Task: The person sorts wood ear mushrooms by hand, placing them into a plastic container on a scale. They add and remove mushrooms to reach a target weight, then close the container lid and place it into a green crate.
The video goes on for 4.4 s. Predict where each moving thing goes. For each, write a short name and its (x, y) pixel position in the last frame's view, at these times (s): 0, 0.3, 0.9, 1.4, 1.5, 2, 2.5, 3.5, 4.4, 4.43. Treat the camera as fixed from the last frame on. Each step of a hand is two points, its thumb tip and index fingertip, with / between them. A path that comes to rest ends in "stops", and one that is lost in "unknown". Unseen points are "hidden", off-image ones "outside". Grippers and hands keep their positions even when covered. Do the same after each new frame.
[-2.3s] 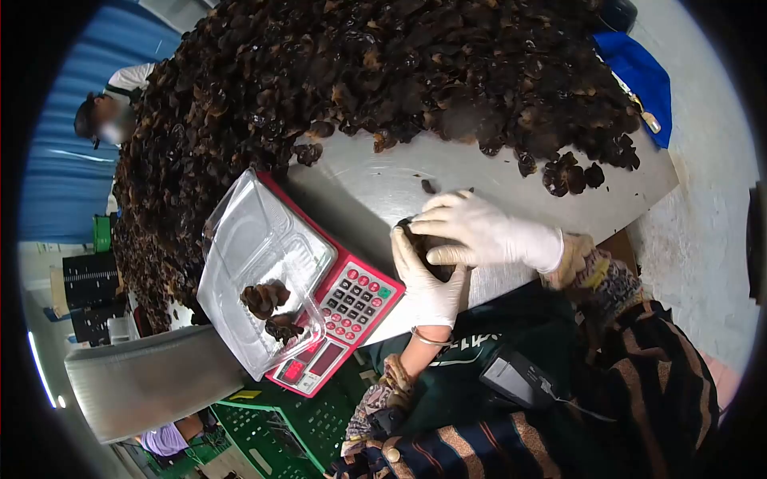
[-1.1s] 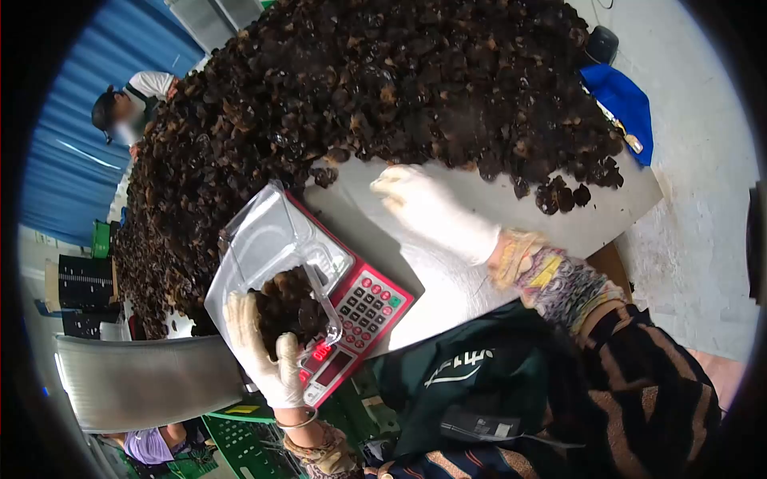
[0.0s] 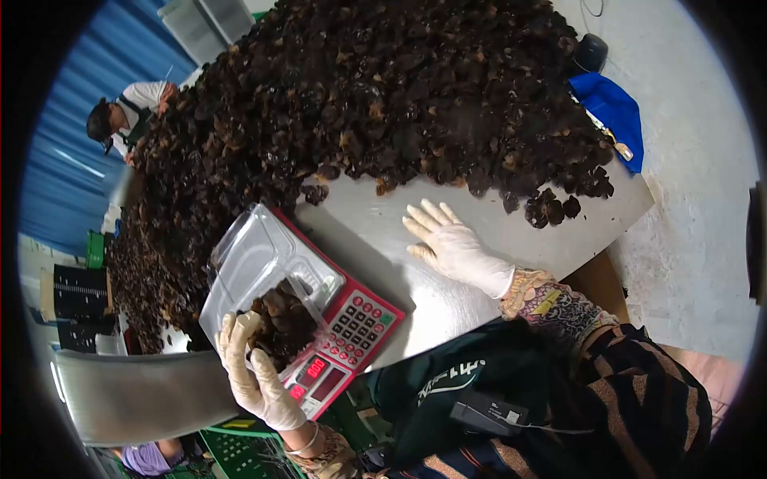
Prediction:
handful of wood ear mushrooms: hidden hidden hidden (438, 255) (438, 255) (437, 284) (437, 274) (437, 274) (434, 261) (420, 266)
left hand: (253, 353)/(243, 326) (421, 366)/(412, 327) (488, 311)/(461, 274) (477, 297)/(416, 273) (476, 296)/(416, 273) (468, 299)/(407, 275) (469, 300)/(408, 274) (468, 301)/(407, 274) (427, 286)/(401, 238) (415, 292)/(387, 240)
right hand: (415, 254)/(408, 224) (543, 319)/(544, 312) (452, 162)/(448, 131) (490, 229)/(482, 209) (502, 178)/(509, 151) (451, 295)/(443, 273) (441, 233)/(426, 220) (481, 234)/(475, 229) (441, 273)/(415, 235) (431, 276)/(403, 235)

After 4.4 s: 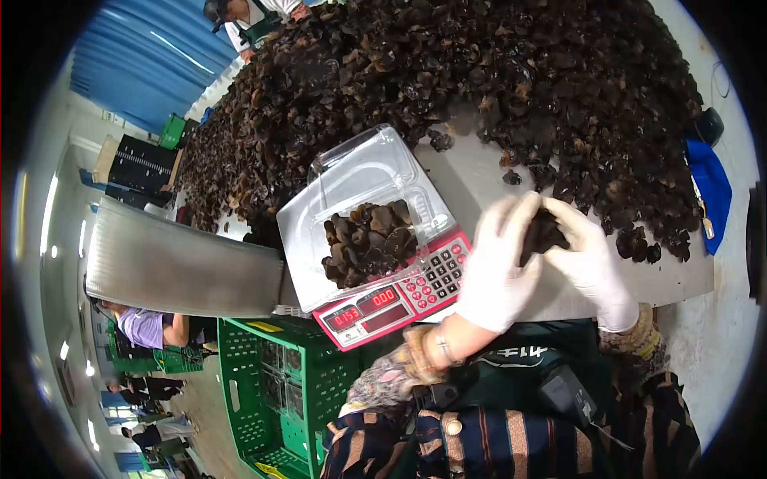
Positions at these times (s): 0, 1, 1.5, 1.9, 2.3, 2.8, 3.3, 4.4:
handful of wood ear mushrooms: (542, 235) (357, 246) hidden hidden hidden hidden hidden hidden
small dark mushroom piece: hidden (510, 225) (527, 208) stops
left hand: (528, 255)/(532, 198) (299, 252)/(266, 209) (369, 266)/(345, 209) (267, 214)/(287, 193) (332, 269)/(341, 258) (340, 290)/(337, 269) (337, 299)/(329, 277) (341, 253)/(338, 247)
right hand: (543, 248)/(534, 203) (525, 225)/(510, 217) (526, 239)/(526, 215) (441, 209)/(426, 234) (441, 232)/(433, 212) (438, 245)/(427, 212) (438, 256)/(424, 214) (403, 250)/(430, 187)

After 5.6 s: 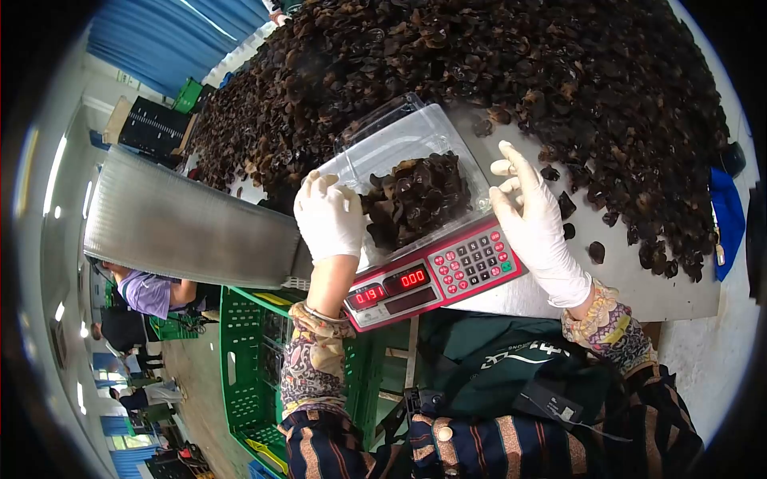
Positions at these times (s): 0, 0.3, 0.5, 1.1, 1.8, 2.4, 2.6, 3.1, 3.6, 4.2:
clear plastic clamshell container: (410, 194) (410, 194) (410, 194) (410, 194) (410, 194) (415, 196) (416, 198) (347, 251) (263, 415) hidden
small dark mushroom piece: hidden (377, 198) (449, 227) (513, 179) hidden hidden hidden hidden hidden hidden
left hand: (350, 197)/(345, 193) (374, 204)/(373, 199) (435, 230)/(435, 223) (271, 230)/(278, 219) (356, 205)/(341, 186) (359, 239)/(348, 216) (368, 247)/(370, 229) (295, 309)/(299, 268) (254, 422)/(253, 421) (253, 294)/(220, 282)
right hand: (493, 195)/(502, 148) (466, 217)/(458, 183) (456, 231)/(444, 209) (519, 184)/(510, 162) (423, 199)/(410, 174) (495, 188)/(483, 188) (481, 206)/(476, 181) (419, 287)/(415, 225) (493, 293)/(479, 285) (535, 249)/(525, 231)

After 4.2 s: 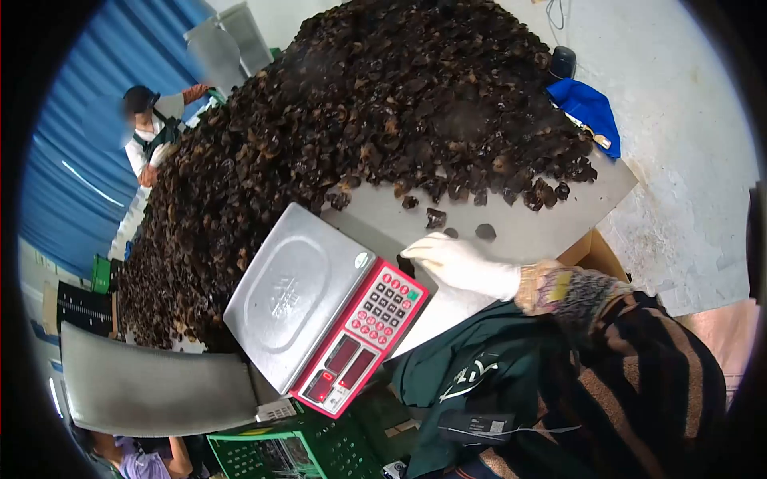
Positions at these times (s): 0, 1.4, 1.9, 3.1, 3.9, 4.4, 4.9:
clear plastic clamshell container: hidden (168, 265) (288, 290) stops
left hand: (227, 422)/(196, 422) (184, 344)/(164, 334) (466, 329)/(431, 287) (476, 266)/(426, 239) (486, 267)/(421, 239) (480, 265)/(418, 240) (486, 264)/(414, 240)
right hand: (426, 266)/(409, 258) (417, 218)/(418, 198) (443, 200)/(443, 179) (457, 253)/(451, 233) (451, 238)/(448, 214) (441, 230)/(434, 210) (423, 219)/(410, 201)

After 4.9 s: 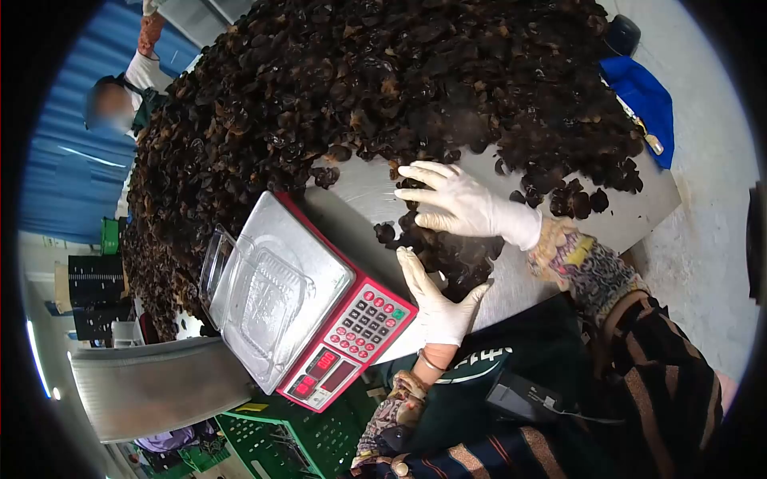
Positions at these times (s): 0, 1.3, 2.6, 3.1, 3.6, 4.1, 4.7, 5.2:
handful of wood ear mushrooms: (451, 251) (454, 271) (451, 275) (447, 272) (455, 271) (378, 228) (263, 318) (262, 315)
left hand: (490, 287)/(404, 253) (487, 294)/(428, 252) (497, 308)/(421, 270) (493, 306)/(412, 272) (476, 277)/(418, 245) (388, 251)/(329, 211) (280, 334)/(239, 305) (265, 335)/(244, 317)
right hand: (418, 230)/(404, 199) (473, 281)/(468, 251) (450, 266)/(432, 239) (391, 259)/(381, 248) (432, 258)/(426, 245) (336, 190)/(342, 212) (234, 320)/(233, 310) (259, 352)/(245, 331)

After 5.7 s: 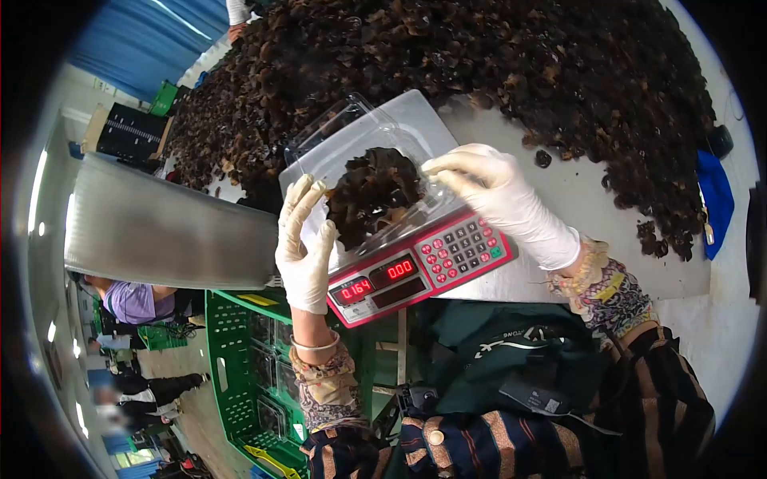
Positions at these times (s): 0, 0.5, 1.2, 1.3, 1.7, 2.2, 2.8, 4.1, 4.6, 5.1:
light brown mushroom piece: (393, 219) (354, 192) (273, 221) (261, 241) (275, 292) (411, 295) (546, 249) hidden hidden hidden
small dark mushroom piece: hidden (553, 252) (524, 171) (515, 176) (529, 168) (352, 193) hidden hidden hidden hidden
left hand: (339, 229)/(325, 191) (340, 201)/(343, 194) (272, 233)/(271, 215) (262, 251)/(255, 232) (280, 301)/(272, 275) (401, 289)/(416, 266) (500, 274)/(484, 229) (549, 278)/(562, 265) (550, 279)/(562, 264) (560, 288)/(552, 235)
right hand: (443, 178)/(434, 168) (551, 253)/(549, 239) (523, 174)/(517, 163) (518, 177)/(513, 168) (531, 168)/(528, 154) (383, 200)/(364, 183) (556, 255)/(549, 254) (580, 130)/(580, 134) (631, 140)/(624, 146) (543, 210)/(541, 189)

